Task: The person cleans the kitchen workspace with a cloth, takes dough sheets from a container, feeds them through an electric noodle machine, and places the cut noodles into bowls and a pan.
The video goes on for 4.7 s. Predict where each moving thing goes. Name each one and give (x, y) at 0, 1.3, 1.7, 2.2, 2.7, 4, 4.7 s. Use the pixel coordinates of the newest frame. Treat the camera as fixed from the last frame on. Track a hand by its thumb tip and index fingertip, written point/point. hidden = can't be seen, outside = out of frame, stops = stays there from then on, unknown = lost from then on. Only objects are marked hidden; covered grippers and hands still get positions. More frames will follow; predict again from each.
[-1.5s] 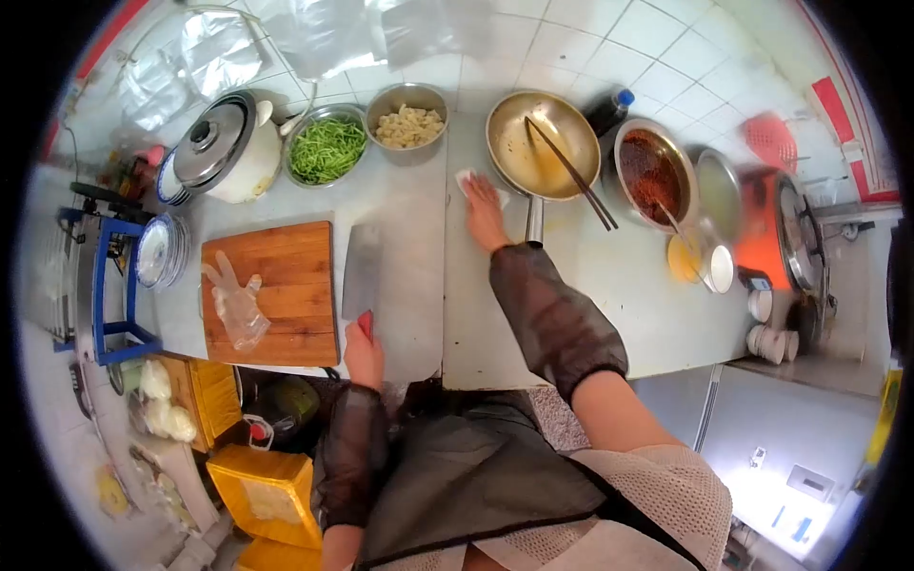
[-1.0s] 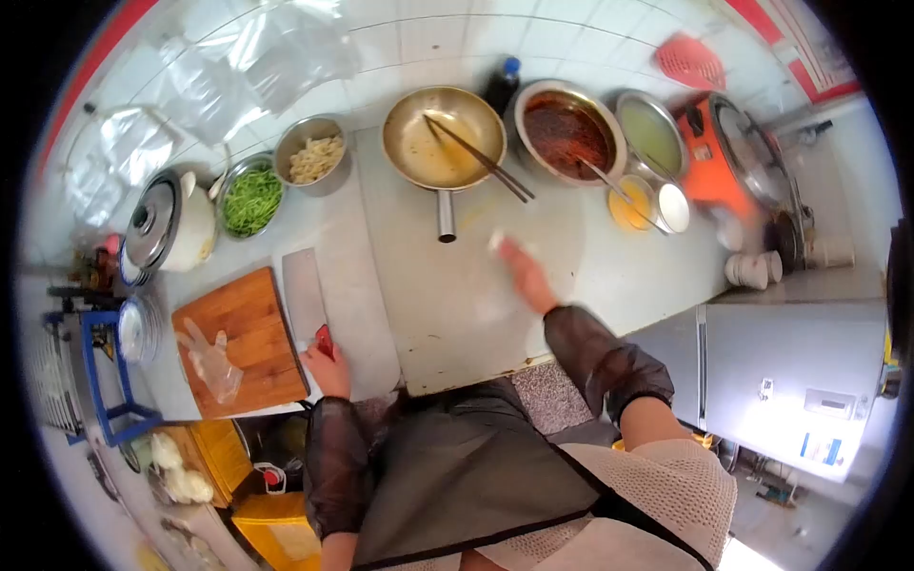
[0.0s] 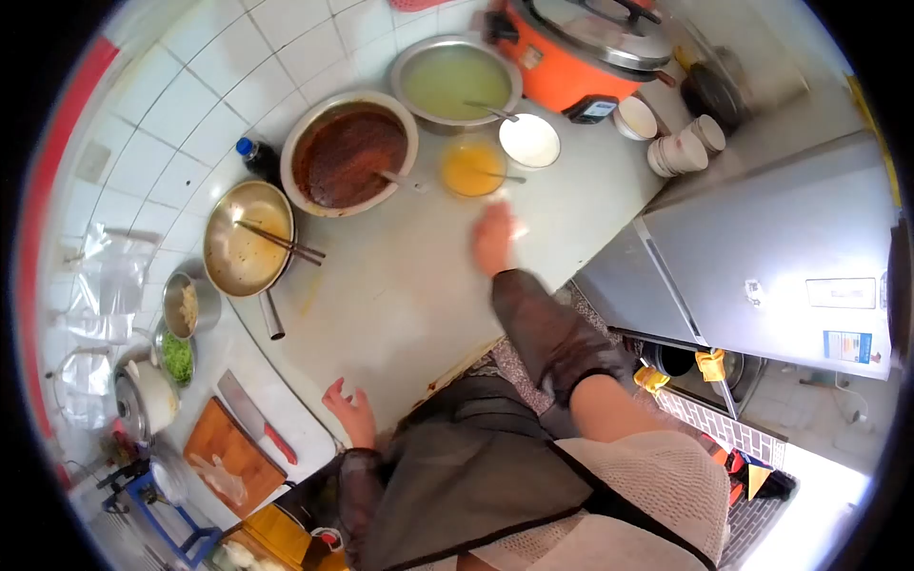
white tissue: (503, 216) (561, 190) (606, 184) (585, 346) (548, 476) hidden hidden
brown cleaning cloth: hidden hidden hidden hidden (591, 545) (699, 283) (633, 161)
left hand: (357, 392)/(338, 381) (427, 327)/(417, 312) (426, 336)/(416, 320) (416, 380)/(406, 364) (497, 421)/(504, 406) (553, 363)/(551, 345) (540, 169)/(533, 168)
right hand: (480, 224)/(488, 203) (583, 203)/(571, 183) (602, 208)/(602, 182) (393, 386)/(376, 372) (537, 480)/(544, 478) (664, 280)/(668, 267) (593, 215)/(590, 192)

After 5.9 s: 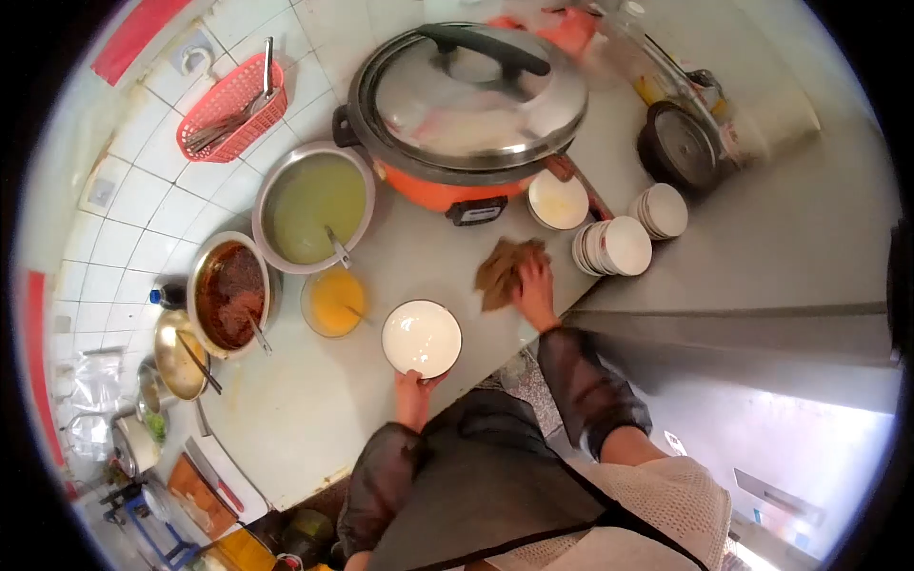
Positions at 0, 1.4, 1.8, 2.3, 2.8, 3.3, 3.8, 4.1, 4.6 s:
brown cleaning cloth: (507, 271) (487, 235) (482, 213) (396, 207) (412, 238) (429, 272) (413, 233) (473, 239) (567, 272)
white bowl with dark rim: (421, 338) (403, 366) (404, 372) (400, 379) (396, 382) (387, 383) (404, 370) (423, 323) (403, 255)
left hand: (420, 373)/(417, 348) (400, 403)/(398, 378) (402, 409)/(400, 381) (402, 415)/(396, 389) (396, 419)/(391, 393) (388, 420)/(384, 392) (402, 407)/(399, 380) (421, 361)/(418, 334) (409, 285)/(408, 268)
right hand: (510, 283)/(507, 265) (484, 251)/(481, 224) (461, 237)/(451, 222) (403, 224)/(400, 211) (399, 217)/(392, 202) (446, 286)/(442, 266) (445, 252)/(436, 236) (479, 255)/(478, 242) (540, 297)/(559, 275)

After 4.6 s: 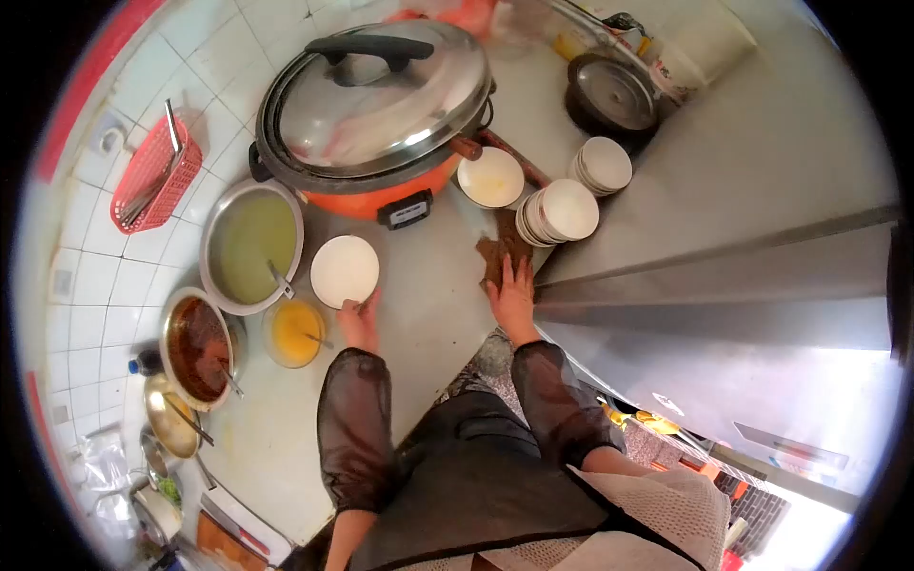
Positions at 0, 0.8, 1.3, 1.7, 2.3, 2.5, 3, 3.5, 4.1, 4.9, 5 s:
brown cleaning cloth: (503, 251) (454, 306) (277, 461) (292, 394) (288, 446) (434, 349) (463, 472) (710, 418) (698, 378) stops
left hand: (356, 300)/(353, 283) (336, 417)/(335, 397) (323, 517)/(320, 499) (319, 534)/(315, 520) (309, 534)/(304, 519) (321, 531)/(316, 514) (471, 517)/(475, 496) (692, 444)/(688, 436) (697, 365)/(698, 367) (690, 370)/(684, 363) (683, 365)/(675, 358)
right hand: (491, 282)/(505, 255) (465, 310)/(453, 296) (304, 473)/(291, 468) (297, 413)/(288, 399) (308, 445)/(297, 443) (437, 374)/(435, 362) (481, 475)/(476, 470) (709, 424)/(707, 415) (701, 381)/(702, 378) (703, 378)/(708, 371) (682, 369)/(685, 365)

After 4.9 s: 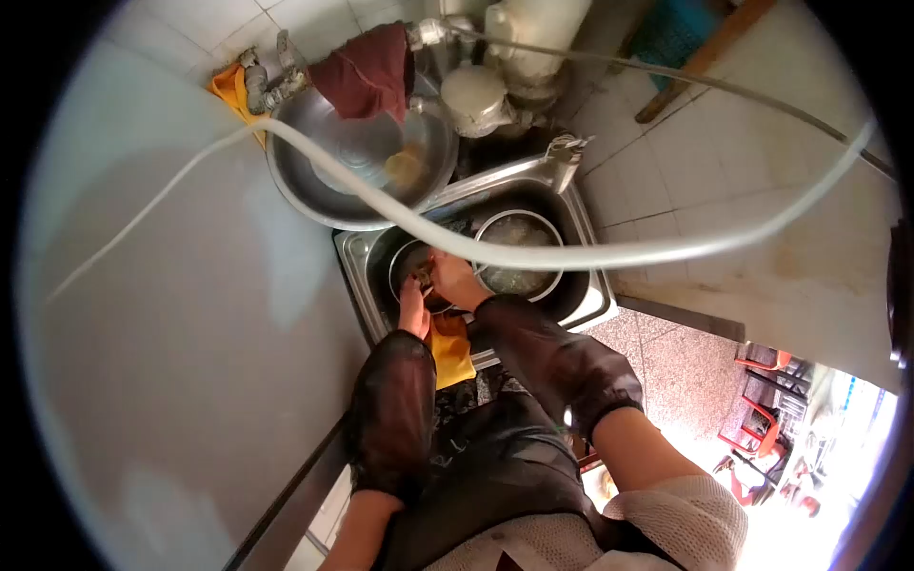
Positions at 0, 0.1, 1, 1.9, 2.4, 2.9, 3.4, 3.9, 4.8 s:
brown cleaning cloth: (426, 277) (430, 276) (478, 261) (432, 289) (489, 240) (494, 257) (490, 284) (499, 291) (576, 316)
left hand: (417, 275)/(417, 265) (413, 273)/(411, 268) (486, 253)/(495, 240) (404, 258)/(431, 251) (517, 234)/(519, 216) (509, 229)/(510, 236) (491, 274)/(505, 285) (489, 316)/(488, 292) (419, 293)/(423, 291)
right hand: (435, 268)/(432, 251) (426, 271)/(427, 261) (496, 250)/(500, 240) (446, 279)/(441, 268) (492, 273)/(484, 266) (503, 274)/(510, 270) (517, 295)/(516, 269) (562, 333)/(566, 314) (606, 363)/(604, 357)

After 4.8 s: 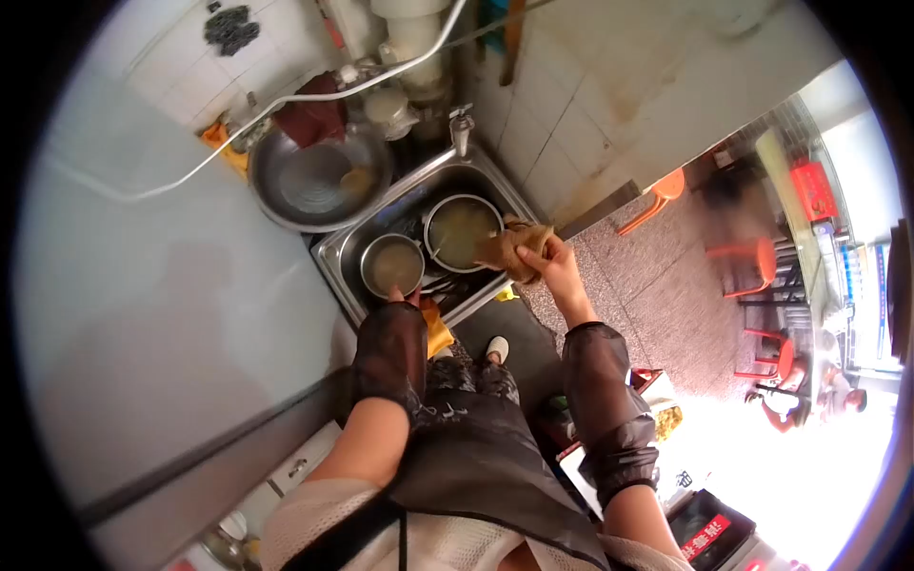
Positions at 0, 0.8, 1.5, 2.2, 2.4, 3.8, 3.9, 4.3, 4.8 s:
brown cleaning cloth: (514, 250) (585, 352) (610, 363) (583, 468) (553, 507) (587, 468) stops
small steel pot: (391, 266) (416, 230) (388, 261) stops
pink plastic water scoop: hidden hidden (592, 546) (592, 546) (592, 546) (592, 546) (592, 546) (574, 561) (576, 535)
large round metal lid: hidden hidden hidden (574, 543) (574, 543) (574, 543) (574, 543) (569, 547) (549, 540)
left hand: (390, 283)/(394, 284) (418, 260)/(382, 247) (410, 269)/(418, 271) (574, 519)/(591, 519) (548, 539)/(560, 539) (586, 526)/(590, 521) (588, 523)/(596, 516) (578, 545)/(580, 538) (540, 554)/(541, 542)
right hand: (523, 245)/(525, 248) (603, 349)/(606, 343) (651, 374)/(649, 372) (601, 527)/(597, 509) (566, 554)/(575, 542) (570, 542)/(575, 549) (572, 542)/(578, 551) outside (562, 543)/(561, 542)

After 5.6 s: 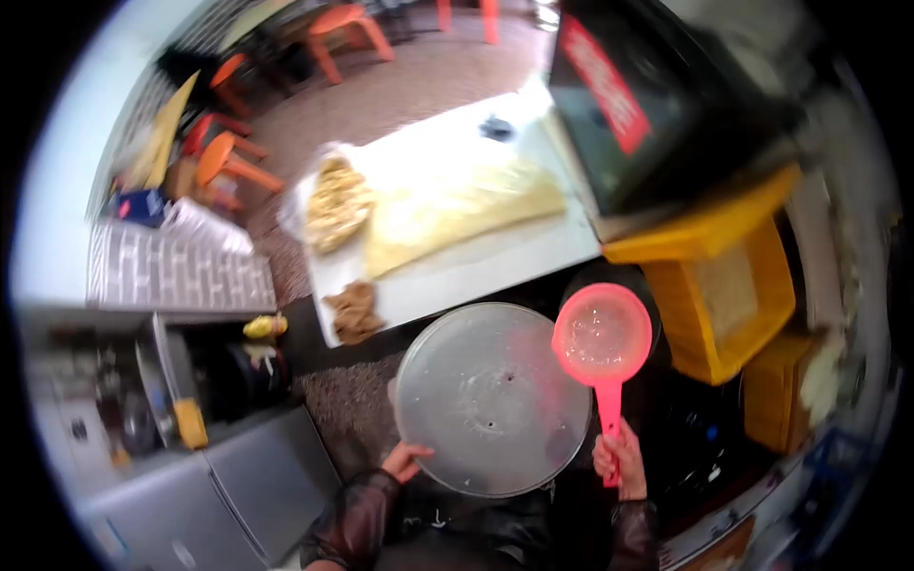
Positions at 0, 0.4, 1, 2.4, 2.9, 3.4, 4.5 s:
brown cleaning cloth: (354, 311) (354, 311) (354, 311) (354, 311) (354, 311) (354, 311) (436, 375)
pink plastic water scoop: (603, 343) (195, 397) (117, 438) (161, 376) (637, 386) (616, 296) (586, 332)
large round metal lid: (493, 398) (326, 432) (223, 424) (360, 416) (612, 336) (602, 314) (580, 362)
left hand: (430, 450)/(434, 433) (317, 488)/(321, 468) (261, 483)/(252, 470) (375, 465)/(379, 464) (558, 369)/(560, 365) (566, 323)/(556, 313) (339, 417)/(340, 407)
right hand: (606, 439)/(606, 423) (260, 471)/(260, 459) (144, 423)/(144, 421) (250, 426)/(252, 418) (613, 453)/(614, 449) (610, 359)/(623, 340) (425, 379)/(434, 370)

